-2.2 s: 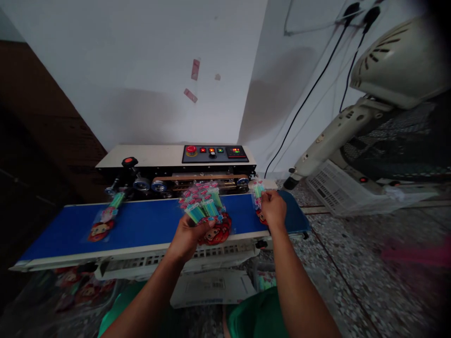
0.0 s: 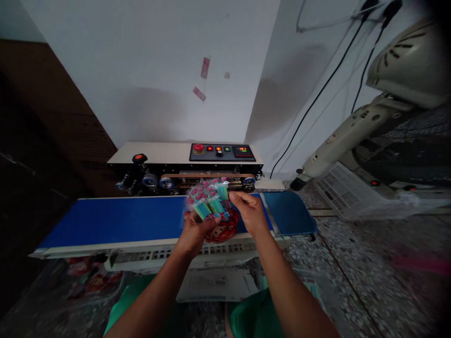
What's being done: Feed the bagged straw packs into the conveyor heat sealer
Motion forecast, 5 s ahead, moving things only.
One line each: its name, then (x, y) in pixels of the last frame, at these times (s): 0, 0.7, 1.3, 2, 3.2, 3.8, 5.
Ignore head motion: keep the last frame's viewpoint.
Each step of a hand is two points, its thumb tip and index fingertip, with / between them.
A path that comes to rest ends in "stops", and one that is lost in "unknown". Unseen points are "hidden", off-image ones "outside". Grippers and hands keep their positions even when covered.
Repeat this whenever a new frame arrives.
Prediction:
bagged straw pack with mermaid card: (223, 202) (256, 202) (203, 205) (109, 212) hidden hidden hidden
bagged straw pack with mermaid card: hidden hidden (225, 206) (264, 203) (137, 212) hidden hidden
bagged straw pack with mermaid card: hidden hidden hidden hidden (267, 197) hidden (77, 214)
right hand: (230, 196)/(226, 195) (261, 191)/(259, 193) (221, 205)/(220, 200) (267, 191)/(265, 197) (271, 188)/(269, 189) (231, 198)/(225, 194) (260, 187)/(265, 182)

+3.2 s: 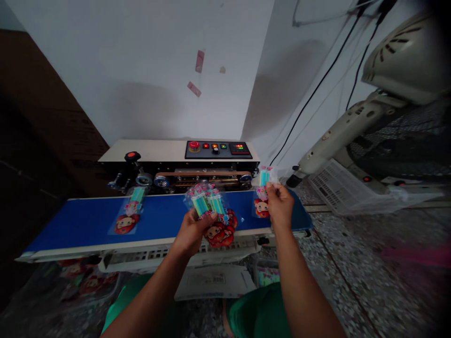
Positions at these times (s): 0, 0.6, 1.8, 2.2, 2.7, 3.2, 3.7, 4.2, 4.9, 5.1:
first bunch of bagged straw packs: (211, 212) (209, 211) (208, 211) (204, 211) (208, 212) (205, 211) (203, 210) stops
bagged straw pack with mermaid card: (264, 194) hidden (63, 215) hidden hidden hidden hidden hidden hidden hidden
bagged straw pack with mermaid card: hidden hidden (251, 201) (215, 205) (151, 211) (151, 211) hidden hidden hidden hidden
bagged straw pack with mermaid card: hidden hidden hidden (219, 206) (268, 201) (227, 208) (227, 208) (227, 208) hidden hidden
bagged straw pack with mermaid card: hidden hidden hidden hidden hidden hidden (229, 199) (259, 201) (183, 205) (183, 205)
right hand: (268, 185)/(265, 186) (227, 196)/(221, 192) (257, 184)/(261, 179) (227, 193)/(223, 194) (277, 188)/(276, 190) (229, 190)/(225, 192) (239, 188)/(234, 191) (265, 190)/(263, 195) (231, 195)/(225, 198) (228, 197)/(224, 198)

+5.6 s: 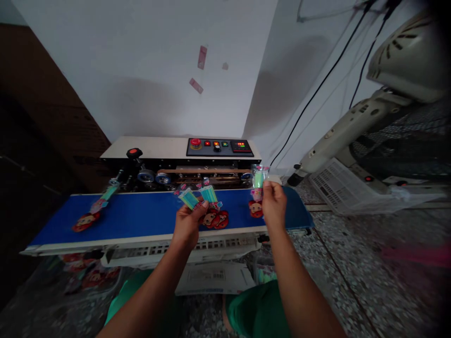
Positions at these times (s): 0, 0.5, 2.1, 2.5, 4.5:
bagged straw pack with mermaid card: hidden hidden (259, 193) (249, 195) hidden
left hand: (210, 202)/(206, 199) (213, 206)/(211, 202) (224, 214)/(221, 205) (225, 214)/(223, 207) (290, 290)/(296, 283)
right hand: (266, 183)/(261, 186) (255, 185)/(255, 185) (267, 185)/(264, 185) (259, 186)/(258, 185) (300, 287)/(312, 288)

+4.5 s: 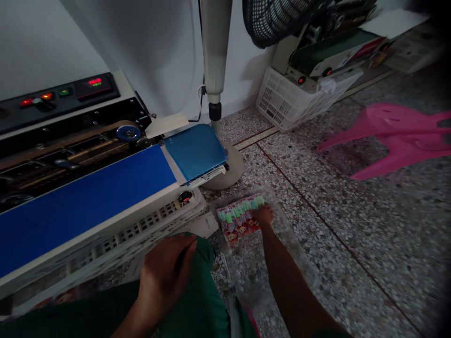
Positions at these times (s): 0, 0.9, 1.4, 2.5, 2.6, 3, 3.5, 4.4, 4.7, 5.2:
second bunch of bagged straw packs: (234, 222) (227, 224) (223, 223) (218, 285) (217, 295) hidden hidden hidden outside outside
bagged straw pack with mermaid card: hidden hidden hidden hidden hidden hidden hidden (59, 147) (151, 153) (64, 189)
left hand: (193, 248)/(196, 239) (190, 250)/(193, 241) (186, 251)/(190, 242) (176, 256)/(180, 244) (177, 256)/(181, 243) (171, 288)/(176, 217) outside outside outside outside/(11, 195)
right hand: (253, 210)/(263, 205) (235, 220)/(239, 218) (223, 227)/(230, 220) (241, 235)/(241, 227) (241, 235)/(241, 227) (178, 246)/(183, 214) unknown

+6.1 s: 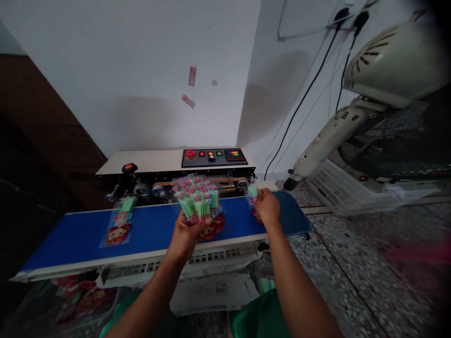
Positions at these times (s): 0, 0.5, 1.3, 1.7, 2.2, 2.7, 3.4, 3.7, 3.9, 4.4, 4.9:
bagged straw pack with mermaid card: (254, 201) (214, 207) (104, 223) (104, 223) hidden hidden hidden hidden hidden hidden hidden
bagged straw pack with mermaid card: hidden (216, 204) (244, 203) (211, 209) (147, 220) (147, 220) hidden hidden hidden hidden hidden
bagged straw pack with mermaid card: hidden hidden hidden hidden (262, 202) (225, 212) (225, 212) (225, 212) (225, 212) hidden hidden
bagged straw pack with mermaid card: hidden hidden hidden hidden hidden hidden (213, 207) (246, 205) (264, 203) (237, 207) (179, 215)
right hand: (260, 193)/(259, 193) (226, 195)/(224, 197) (251, 192)/(252, 191) (223, 195)/(217, 191) (270, 193)/(268, 193) (227, 197)/(222, 189) (222, 200)/(217, 199) unknown

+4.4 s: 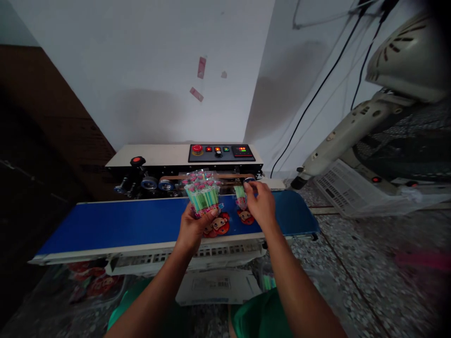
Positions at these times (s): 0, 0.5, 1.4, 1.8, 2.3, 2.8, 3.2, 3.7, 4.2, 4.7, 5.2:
bagged straw pack with mermaid card: (242, 204) (185, 209) (185, 209) hidden hidden hidden hidden hidden hidden hidden hidden
bagged straw pack with mermaid card: hidden (220, 203) (249, 201) (213, 206) (151, 213) (151, 213) hidden hidden hidden hidden hidden
bagged straw pack with mermaid card: hidden hidden hidden (226, 199) (268, 200) (245, 206) (245, 206) (245, 206) (245, 206) hidden hidden
bagged straw pack with mermaid card: hidden hidden hidden hidden hidden hidden (220, 200) (269, 202) (230, 207) stops
right hand: (246, 186)/(246, 186) (233, 194)/(227, 194) (256, 189)/(256, 188) (237, 191)/(232, 194) (276, 187)/(271, 189) (251, 187)/(251, 187) (233, 190)/(228, 190) (276, 190)/(274, 191) (236, 189)/(232, 188) (231, 194)/(225, 194) (235, 193)/(229, 194)

